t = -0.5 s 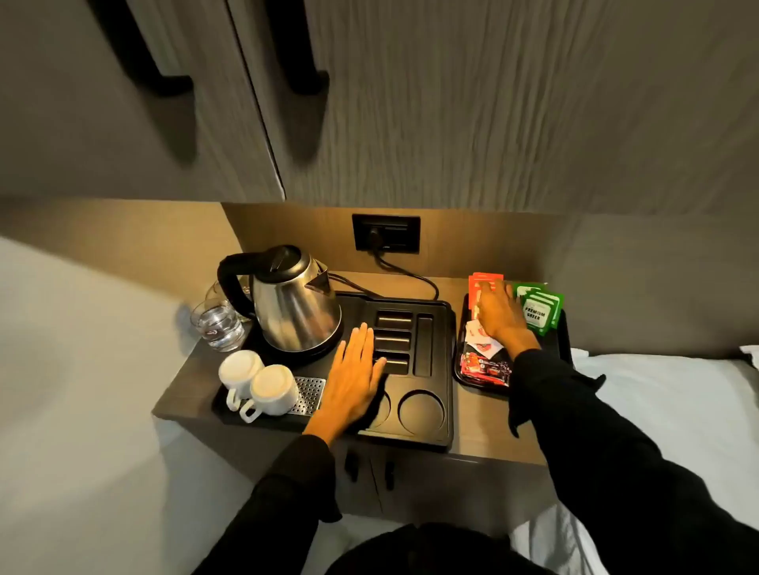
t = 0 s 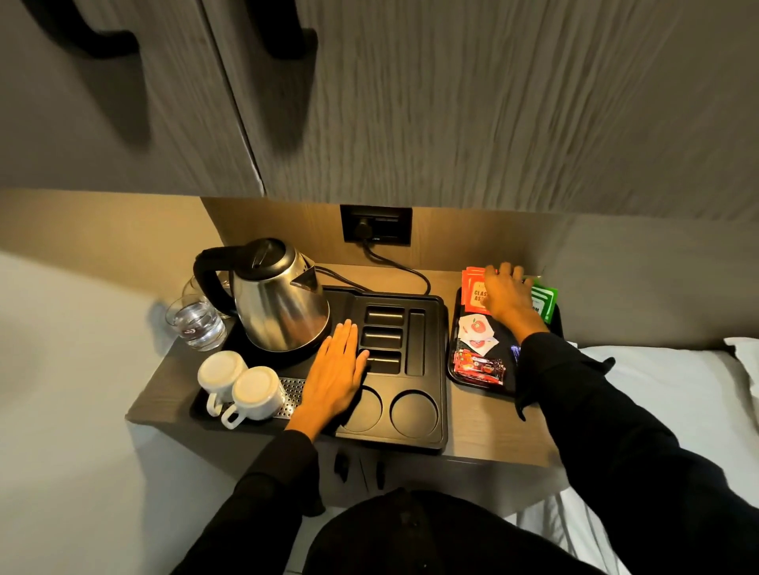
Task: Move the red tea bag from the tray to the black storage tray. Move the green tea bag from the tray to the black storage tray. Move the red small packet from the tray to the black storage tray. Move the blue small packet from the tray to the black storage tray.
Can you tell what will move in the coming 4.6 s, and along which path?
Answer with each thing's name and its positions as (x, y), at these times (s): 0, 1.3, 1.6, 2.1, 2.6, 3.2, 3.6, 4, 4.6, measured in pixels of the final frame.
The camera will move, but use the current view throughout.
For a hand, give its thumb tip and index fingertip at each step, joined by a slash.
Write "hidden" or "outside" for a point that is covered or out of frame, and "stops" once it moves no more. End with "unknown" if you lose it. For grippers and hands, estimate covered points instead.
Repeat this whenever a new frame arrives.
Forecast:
red tea bag: (479, 292) (425, 321) stops
green tea bag: (541, 305) (525, 304) (522, 305) (436, 346) (426, 353) stops
small red packet: (478, 364) (478, 364) (478, 364) (478, 364) (478, 353) (477, 342) (381, 309) (384, 315) (384, 315)
right hand: (490, 303)/(494, 272) (530, 322)/(537, 290) (531, 318)/(537, 292) (431, 354)/(456, 336) (443, 348)/(460, 326) (473, 354)/(481, 337) (389, 316)/(391, 309) (408, 306)/(408, 298) (510, 378)/(540, 358)

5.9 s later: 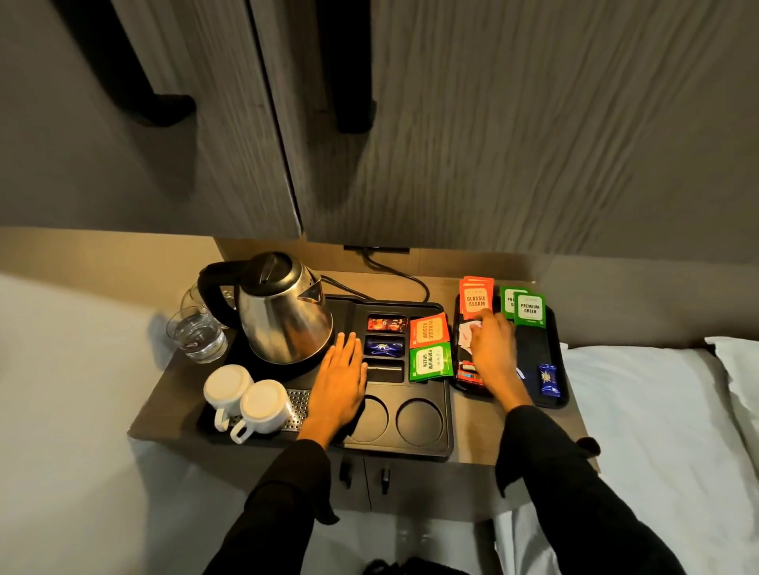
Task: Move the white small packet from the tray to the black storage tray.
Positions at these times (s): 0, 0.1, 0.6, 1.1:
small white packet: (466, 333) (472, 333) (480, 328) (483, 305)
right hand: (474, 329)/(476, 318) (481, 334)/(492, 323) (478, 334)/(489, 323) (475, 311)/(471, 306)

